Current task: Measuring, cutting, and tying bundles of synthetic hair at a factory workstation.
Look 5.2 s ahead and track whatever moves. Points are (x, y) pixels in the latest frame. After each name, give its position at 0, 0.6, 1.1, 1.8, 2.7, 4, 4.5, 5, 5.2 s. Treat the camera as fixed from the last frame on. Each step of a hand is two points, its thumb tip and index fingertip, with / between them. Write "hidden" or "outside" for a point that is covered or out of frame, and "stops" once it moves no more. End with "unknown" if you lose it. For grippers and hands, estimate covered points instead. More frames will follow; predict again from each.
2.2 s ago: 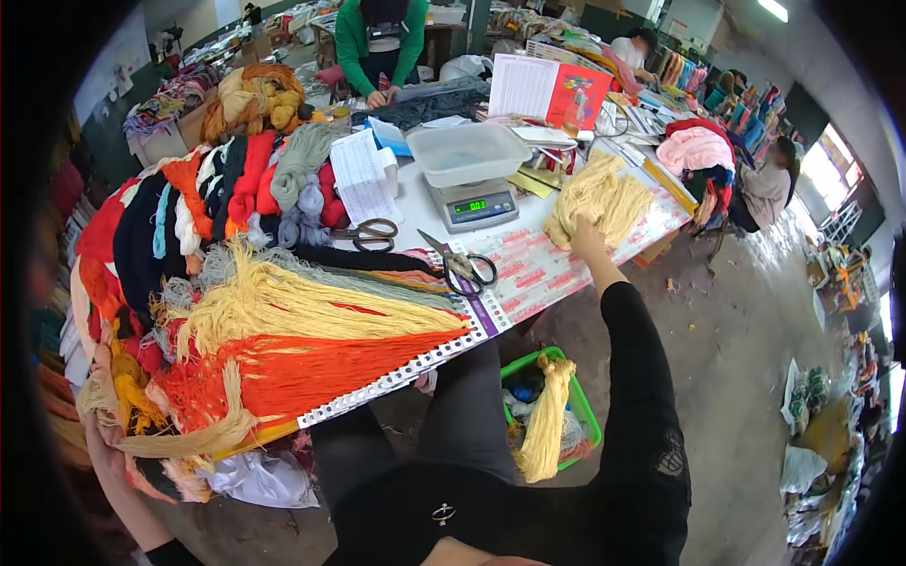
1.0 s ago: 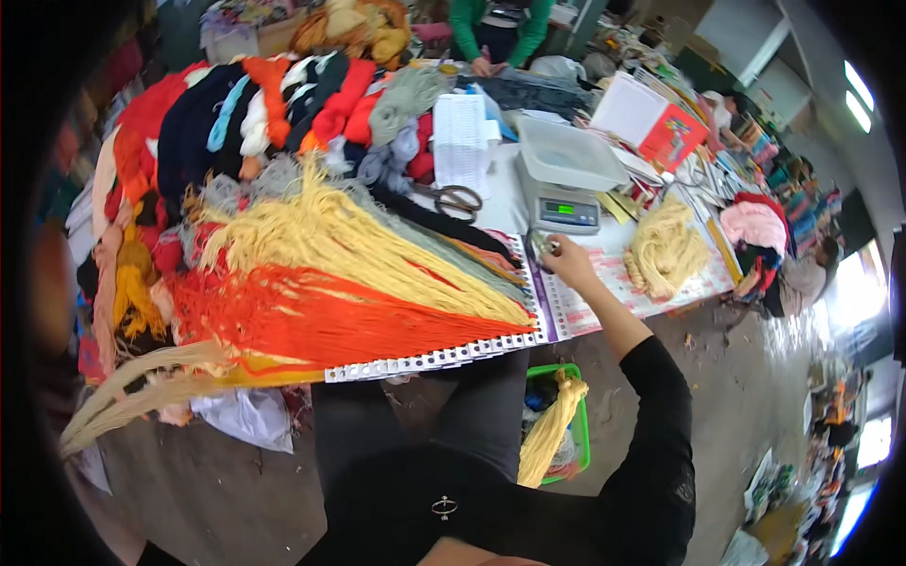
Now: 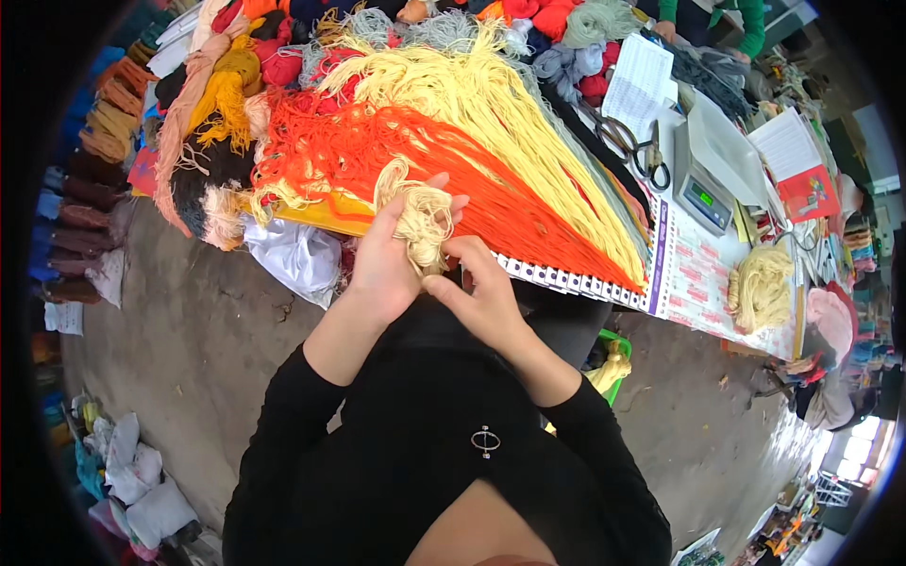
beige thread bundle: (420, 219) (450, 270) (463, 283) (462, 265) (460, 264) (382, 278) (391, 303) (378, 244) (284, 235)
left hand: (399, 194)/(443, 180) (446, 261)/(442, 225) (363, 211)/(373, 212) (418, 241)/(434, 248) (471, 278)/(459, 248) (246, 214)/(259, 197) (258, 239)/(259, 228) (250, 227)/(265, 261) (108, 212)/(115, 204)
right hand: (432, 279)/(442, 250) (469, 268)/(443, 273) (493, 271)/(475, 265) (508, 274)/(494, 277) (484, 283)/(491, 249) (504, 325)/(501, 319) (546, 320)/(549, 328) (537, 301)/(530, 310) (490, 299)/(482, 301)

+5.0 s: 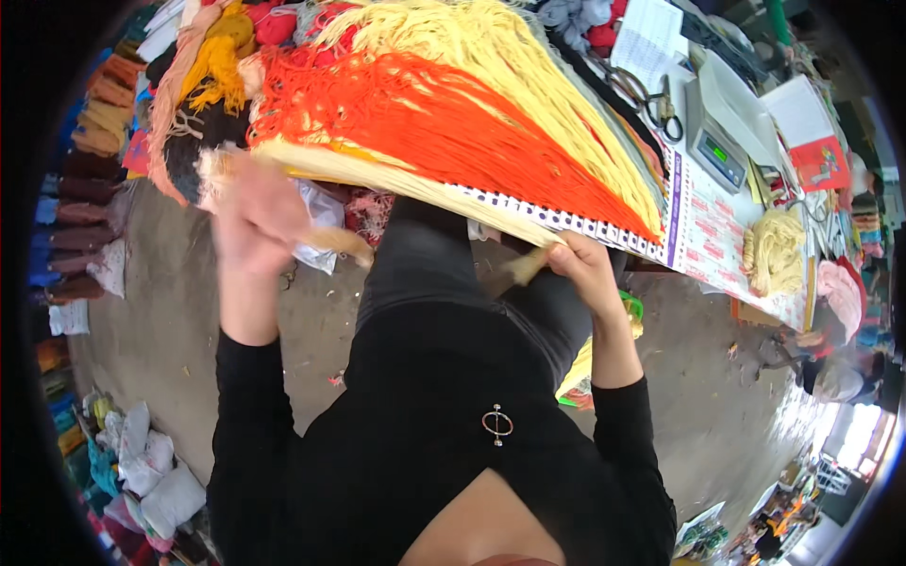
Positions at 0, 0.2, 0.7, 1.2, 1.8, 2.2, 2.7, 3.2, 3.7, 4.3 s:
beige thread bundle: (382, 181) (279, 174) (226, 193) (434, 242) (435, 236) (284, 222) (398, 193) (386, 179) (366, 170) (401, 211)
thin beige strands: hidden hidden hidden hidden (458, 223) (565, 268) (542, 253) (549, 250) (404, 167) (356, 149)
left hand: (242, 168)/(258, 204) (94, 170)/(101, 156) (175, 148)/(207, 112) (438, 208)/(480, 215) (427, 193)/(469, 201) (241, 187)/(263, 176) (429, 192)/(436, 193) (415, 181)/(418, 185) (385, 167)/(387, 174) (419, 182)/(455, 190)
right hand: (554, 246)/(546, 256) (503, 245)/(495, 248) (491, 249)/(486, 238) (459, 247)/(456, 250) (481, 236)/(475, 242) (748, 279)/(740, 291) (456, 188)/(456, 193) (449, 189)/(452, 196) (448, 189)/(448, 196) (426, 216)/(423, 219)

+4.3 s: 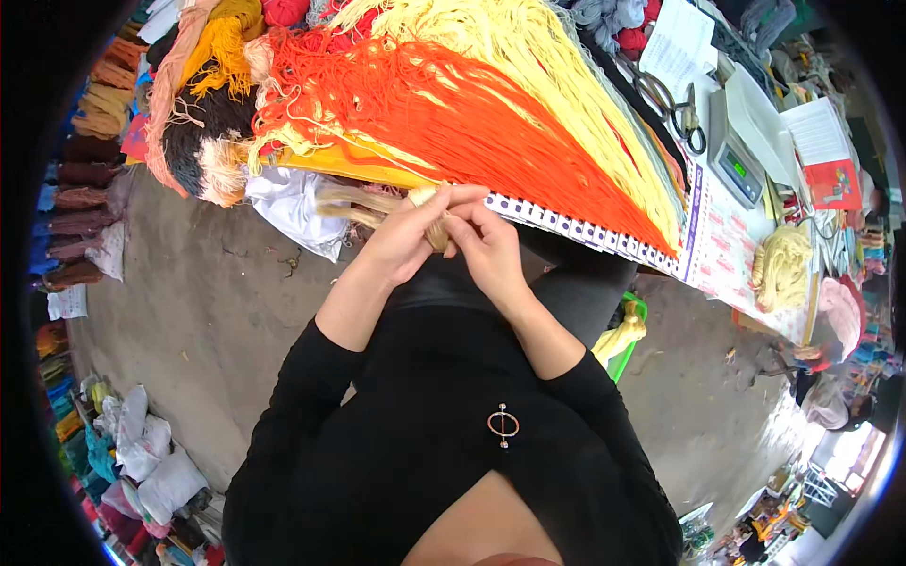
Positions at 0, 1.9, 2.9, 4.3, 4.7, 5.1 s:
beige thread bundle: (422, 215) (368, 180) (438, 226) (441, 185) (438, 183) (464, 191)
white hole-punched card strip: (569, 226) (569, 229) (591, 234) (573, 229) stops
thin beige strands: hidden hidden (452, 220) (595, 268) (592, 264) (487, 173)
left hand: (442, 187)/(479, 196) (377, 138)/(403, 132) (448, 186)/(483, 199) (473, 204)/(475, 196) (470, 192)/(468, 200) (487, 212)/(493, 216)
right hand: (447, 222)/(444, 223) (487, 200)/(487, 205) (457, 228)/(456, 227) (500, 200)/(501, 201) stops

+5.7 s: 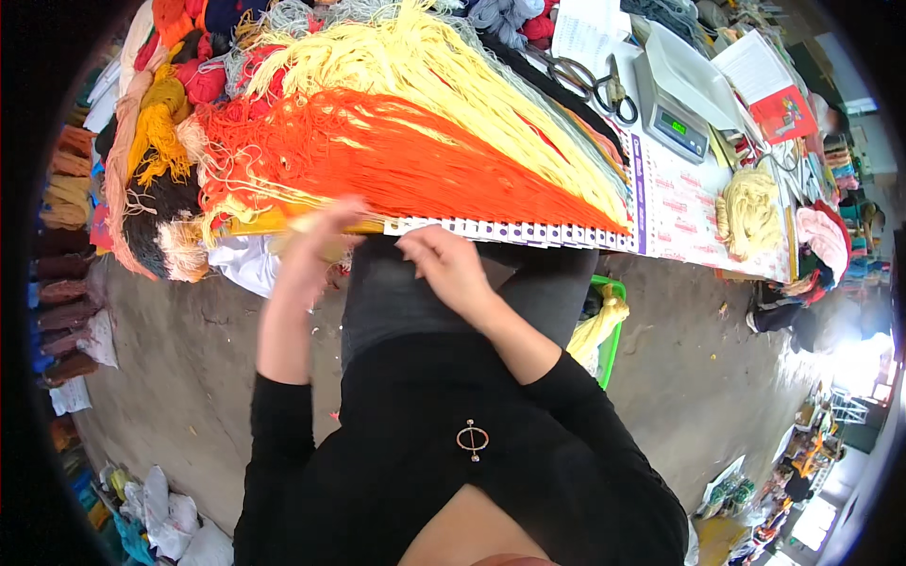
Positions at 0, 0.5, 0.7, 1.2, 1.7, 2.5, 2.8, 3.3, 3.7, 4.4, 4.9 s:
beige thread bundle: (314, 229) (382, 245) (361, 267) (317, 221) (240, 262) (392, 218) (406, 211) (396, 215) (256, 230) (391, 250) (262, 252)
thin beige strands: hidden (410, 238) (434, 251) (405, 278) (480, 264) (555, 272) (558, 272) (432, 228) (326, 201) hidden hidden
thin beige strands: hidden hidden hidden hidden hidden hidden hidden hidden hidden (414, 243) (560, 265)
left hand: (334, 212)/(354, 203) (368, 200)/(403, 205) (357, 213)/(388, 237) (330, 199)/(374, 205) (189, 240)/(206, 218) (421, 217)/(431, 222) (427, 223)/(433, 228) (422, 229)/(423, 236) (233, 184)/(248, 173) (382, 202)/(411, 216) (190, 219)/(216, 183)
right hand: (408, 248)/(407, 243) (435, 244)/(430, 248) (500, 241)/(491, 250) (463, 289)/(458, 290) (688, 270)/(683, 270) (448, 217)/(449, 222) (448, 220)/(451, 220) (448, 224)/(446, 228) (448, 224)/(445, 229) (437, 250)/(431, 256) (732, 284)/(725, 289)

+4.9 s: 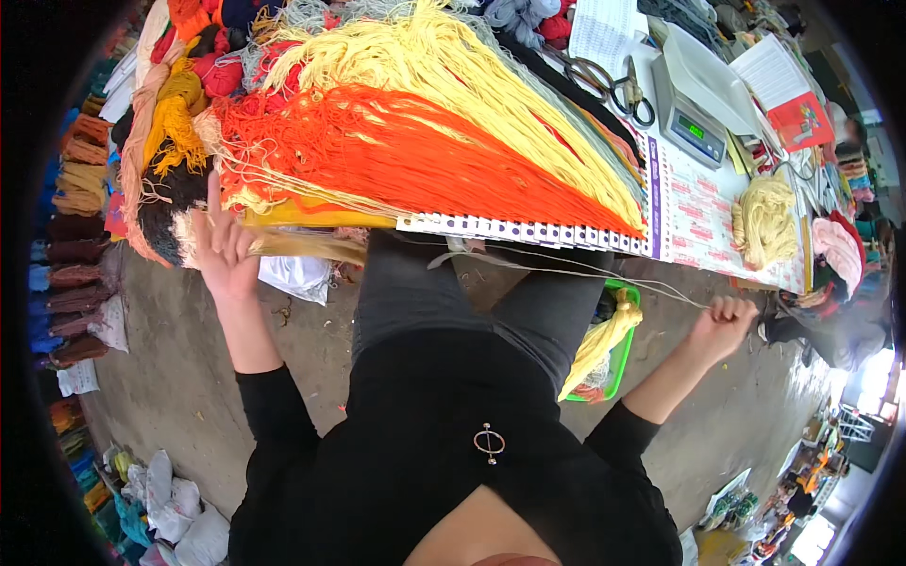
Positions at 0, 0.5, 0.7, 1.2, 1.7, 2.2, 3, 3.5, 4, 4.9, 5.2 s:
beige thread bundle: (276, 243) (415, 258) (419, 213) (434, 207) (406, 193) (282, 220) (418, 238) (429, 253) (289, 233) (438, 204) (373, 170)
white hole-punched card strip: (524, 232) (541, 235) (542, 232) (547, 236) (543, 235) (540, 234) (537, 233) (537, 233) (537, 233) (557, 235) (555, 235)
thin beige strands: (573, 266) (569, 276) (570, 271) (575, 275) (453, 203) (353, 178) hidden hidden hidden hidden hidden
thin beige strands: hidden hidden hidden hidden hidden hidden (447, 241) (458, 242) (588, 281) (583, 283) (443, 198)
left hand: (205, 209)/(232, 174) (430, 209)/(453, 221) (444, 209)/(455, 223) (464, 225)/(467, 230) (432, 207)/(447, 202) (259, 163)/(272, 157) (409, 194)/(440, 206) (427, 204)/(459, 220) (253, 189)/(285, 169) (478, 223)/(481, 227) (410, 168)/(421, 174)
right hand: (746, 293)/(738, 297) (477, 222)/(478, 224) (477, 217)/(481, 219) (476, 220)/(479, 223) (473, 226)/(476, 229) (477, 223)/(474, 229) (485, 247)/(475, 251) (478, 249)/(480, 253) (733, 292)/(727, 292) (486, 217)/(491, 223) (485, 224)/(488, 228)

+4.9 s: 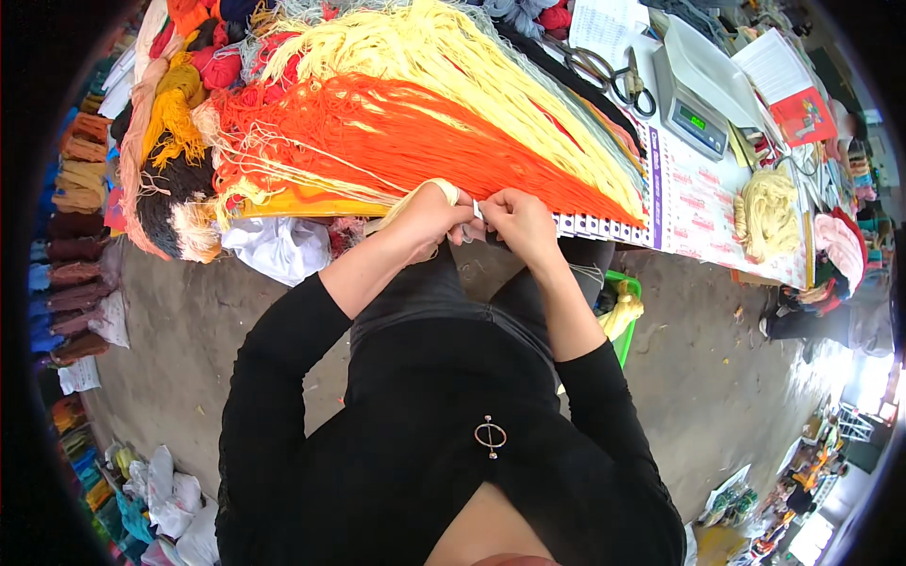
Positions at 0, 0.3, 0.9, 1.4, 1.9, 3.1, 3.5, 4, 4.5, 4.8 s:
beige thread bundle: (436, 192) (370, 158) (265, 211) (400, 194) (377, 206) (282, 215) (437, 245) (440, 197) (403, 166) (450, 208)
white hole-punched card strip: (556, 224) (555, 223) (549, 222) (538, 224) (538, 226) (535, 219) (561, 224) stops
thin beige strands: (583, 272) (441, 186) (346, 174) hidden hidden hidden hidden hidden hidden hidden
thin beige strands: hidden hidden hidden hidden hidden (607, 271) (592, 266) (590, 263) (471, 198) (491, 218)
left hand: (477, 212)/(480, 216) (407, 155)/(418, 161) (254, 141)/(265, 136) (434, 205)/(432, 195) (400, 199)/(401, 213) (239, 184)/(261, 173) (463, 197)/(481, 210) (484, 211)/(490, 214) (433, 173)/(443, 173) (484, 221)/(481, 225)
right hand: (484, 205)/(490, 211) (484, 213)/(487, 217) (495, 206)/(491, 212) (466, 225)/(482, 215) (465, 225)/(477, 221) (747, 293)/(741, 295) (503, 215)/(501, 215) (499, 206)/(502, 208) (488, 217)/(494, 218) (491, 212)/(493, 216)

